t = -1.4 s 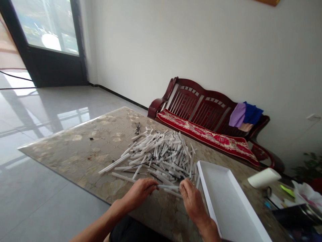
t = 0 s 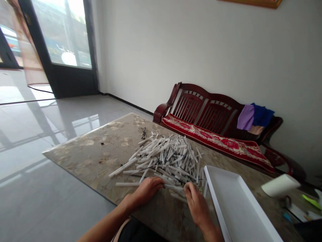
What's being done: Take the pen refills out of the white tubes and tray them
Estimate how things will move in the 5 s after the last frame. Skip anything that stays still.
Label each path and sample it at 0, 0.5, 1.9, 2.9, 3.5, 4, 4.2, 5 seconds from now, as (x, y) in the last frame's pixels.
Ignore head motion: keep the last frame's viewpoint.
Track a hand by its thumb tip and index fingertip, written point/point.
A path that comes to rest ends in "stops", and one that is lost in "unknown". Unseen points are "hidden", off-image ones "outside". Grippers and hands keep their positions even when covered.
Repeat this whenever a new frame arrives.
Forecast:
translucent white pen barrel: (174, 188) (174, 188) (175, 192) (226, 217) (224, 219) stops
translucent white pen barrel: (144, 175) (144, 175) (144, 175) (144, 175) (149, 166) (151, 173) (152, 176) (156, 190)
left hand: (162, 186)/(166, 187) (162, 186)/(165, 188) (161, 187)/(165, 190) (140, 188)/(144, 186) (149, 178)/(152, 181) (160, 200)/(161, 203) (158, 197)/(160, 199) (151, 192)/(155, 193)
right hand: (185, 187)/(183, 192) (184, 188)/(183, 192) (182, 190)/(180, 199) (227, 216)/(225, 222) (194, 197)/(190, 196) (199, 201)/(196, 202) (203, 201)/(200, 202) (171, 189)/(167, 190)

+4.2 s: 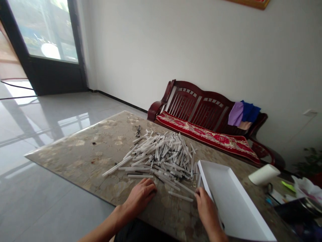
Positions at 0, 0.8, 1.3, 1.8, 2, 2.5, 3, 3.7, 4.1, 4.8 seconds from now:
translucent white pen barrel: (147, 173) (152, 186) (147, 182) (152, 181) (153, 183) (154, 184) (155, 187) (154, 180) (145, 169) (133, 162)
thin black pen refill: hidden hidden hidden (173, 182) (182, 189) (174, 187) (171, 187) hidden hidden hidden
left hand: (154, 193)/(156, 195) (147, 188)/(151, 190) (144, 185)/(149, 185) (148, 184)/(153, 182) (149, 186)/(153, 184) (150, 186)/(154, 184) (150, 188)/(155, 187) (150, 182)/(155, 181) (142, 172)/(146, 172) (135, 165)/(137, 169)
right hand: (197, 194)/(194, 194) (166, 184)/(163, 186) (170, 180)/(165, 180) (180, 188)/(175, 185) (184, 199)/(179, 194) (182, 190)/(177, 188) (182, 189)/(176, 188) (165, 176)/(163, 163) (155, 164)/(148, 163) (136, 153)/(134, 154)

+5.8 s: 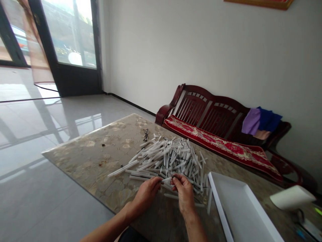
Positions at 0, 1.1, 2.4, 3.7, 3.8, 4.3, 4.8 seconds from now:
translucent white pen barrel: (165, 182) (169, 187) (170, 195) (191, 200) (191, 199) (186, 200) (182, 205)
left hand: (159, 184)/(163, 185) (158, 189)/(165, 190) (161, 195)/(165, 197) (171, 186)/(174, 186) (171, 185)/(174, 186) (166, 192)/(169, 190) (168, 198)/(170, 200)
right hand: (173, 177)/(174, 175) (177, 182)/(174, 192) (174, 194)/(173, 198) (199, 211)/(192, 209) (199, 211)/(191, 209) (195, 210)/(189, 204) (195, 212)/(188, 205)

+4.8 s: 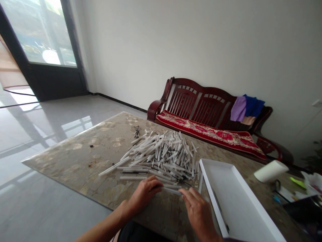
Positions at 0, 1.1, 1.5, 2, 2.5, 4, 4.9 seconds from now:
translucent white pen barrel: (173, 191) (230, 204) (223, 207) (219, 204) stops
thin black pen refill: hidden hidden hidden hidden hidden (185, 178) (173, 177)
left hand: (161, 187)/(163, 188) (151, 178)/(152, 182) (151, 181)/(152, 183) (151, 181)/(153, 184) (153, 185)/(153, 190) (157, 184)/(158, 189) (157, 186)/(159, 190)
right hand: (185, 195)/(179, 190) (232, 209)/(230, 212) (222, 211)/(222, 206) (221, 207)/(220, 207) (193, 193)/(188, 191) (184, 178)/(184, 178) (168, 180)/(168, 178)

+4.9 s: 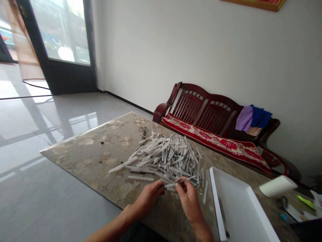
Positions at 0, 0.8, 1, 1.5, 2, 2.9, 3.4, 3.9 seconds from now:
translucent white pen barrel: (168, 186) (125, 171) (125, 170) (140, 171) (152, 178) (159, 187) stops
left hand: (163, 189)/(165, 193) (125, 176)/(129, 178) (125, 176)/(130, 177) (137, 175)/(140, 175) (146, 184)/(150, 181) (150, 189)/(155, 190) stops
right hand: (176, 184)/(175, 182) (123, 161)/(123, 161) (121, 163)/(119, 163) (149, 158)/(149, 159) (160, 171)/(159, 172) (167, 180)/(167, 190) (166, 183)/(165, 189) (166, 188)/(165, 190)

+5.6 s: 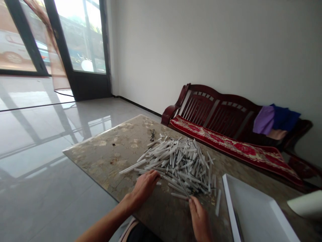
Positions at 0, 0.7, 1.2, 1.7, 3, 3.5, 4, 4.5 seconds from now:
translucent white pen barrel: (185, 193) (193, 190) (194, 191) (187, 193) (187, 208) (251, 229) (249, 232) (246, 235)
translucent white plastic tube: (218, 202) (218, 202) (218, 202) (218, 202) (218, 202) (218, 202) (218, 200) (205, 194)
left hand: (159, 178)/(160, 181) (184, 165)/(183, 163) (178, 162)/(179, 164) (184, 183)/(182, 182) (181, 192)/(179, 187) (169, 192)/(172, 192) (170, 195)/(173, 196) (174, 200)/(182, 197)
right hand: (190, 199)/(186, 198) (196, 201)/(191, 196) (196, 201)/(191, 196) (189, 200)/(184, 194) (191, 213)/(184, 219) (252, 237)/(248, 240) (222, 208)/(221, 205) (211, 205)/(206, 196)

